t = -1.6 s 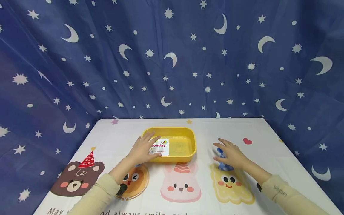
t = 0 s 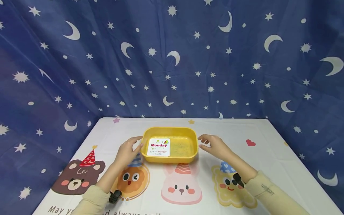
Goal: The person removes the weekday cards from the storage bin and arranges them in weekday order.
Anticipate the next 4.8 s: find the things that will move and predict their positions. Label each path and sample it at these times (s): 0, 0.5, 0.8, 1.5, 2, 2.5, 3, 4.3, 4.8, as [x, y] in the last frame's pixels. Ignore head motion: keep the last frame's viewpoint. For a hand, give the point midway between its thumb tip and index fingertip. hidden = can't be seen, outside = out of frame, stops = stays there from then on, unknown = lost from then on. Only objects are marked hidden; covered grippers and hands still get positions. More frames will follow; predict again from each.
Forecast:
right hand: [199, 143] [187, 140] [179, 137] [169, 135] [164, 139] [166, 142] [169, 138] stops

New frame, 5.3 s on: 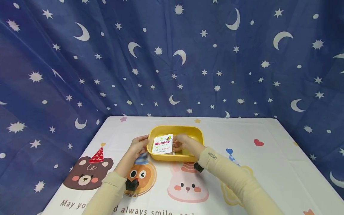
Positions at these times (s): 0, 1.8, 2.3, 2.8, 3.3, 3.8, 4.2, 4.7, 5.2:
white Monday card: hidden hidden [188, 138] [204, 139] [214, 135] [218, 133] [214, 135] stops

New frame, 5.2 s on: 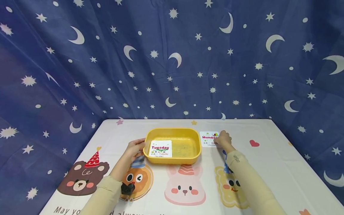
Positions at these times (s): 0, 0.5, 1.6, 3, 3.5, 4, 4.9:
right hand: [217, 139] [217, 137] [204, 128] [175, 142] [171, 144] [168, 146] [170, 144]

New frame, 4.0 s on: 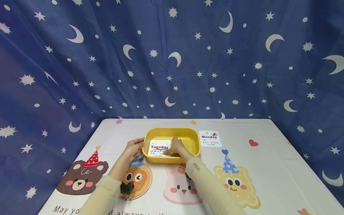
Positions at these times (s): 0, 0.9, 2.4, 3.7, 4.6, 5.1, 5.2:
white Tuesday card: [160, 148] [163, 146] [175, 141] [213, 139] [232, 136] stops
right hand: [168, 146] [170, 143] [182, 133] [222, 135] [239, 133] [239, 135] [239, 136]

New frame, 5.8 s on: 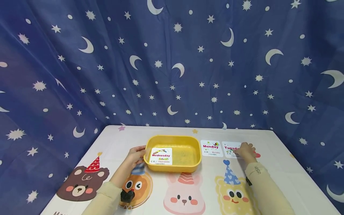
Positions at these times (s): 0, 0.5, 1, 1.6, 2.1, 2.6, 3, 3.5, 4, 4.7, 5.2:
right hand: [238, 150] [236, 144] [229, 141] [206, 132] [188, 134] [174, 144] [171, 147] [169, 150] [167, 153] [169, 152] [170, 151]

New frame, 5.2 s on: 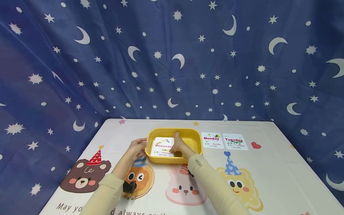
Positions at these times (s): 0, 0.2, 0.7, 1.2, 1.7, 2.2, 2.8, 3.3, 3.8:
white Wednesday card: [163, 146] [164, 147] [164, 146] [167, 145] [167, 141] [172, 139] [180, 141] [200, 145] [222, 148]
right hand: [171, 144] [171, 143] [171, 142] [173, 140] [175, 135] [179, 133] [189, 134] [209, 138] [230, 144]

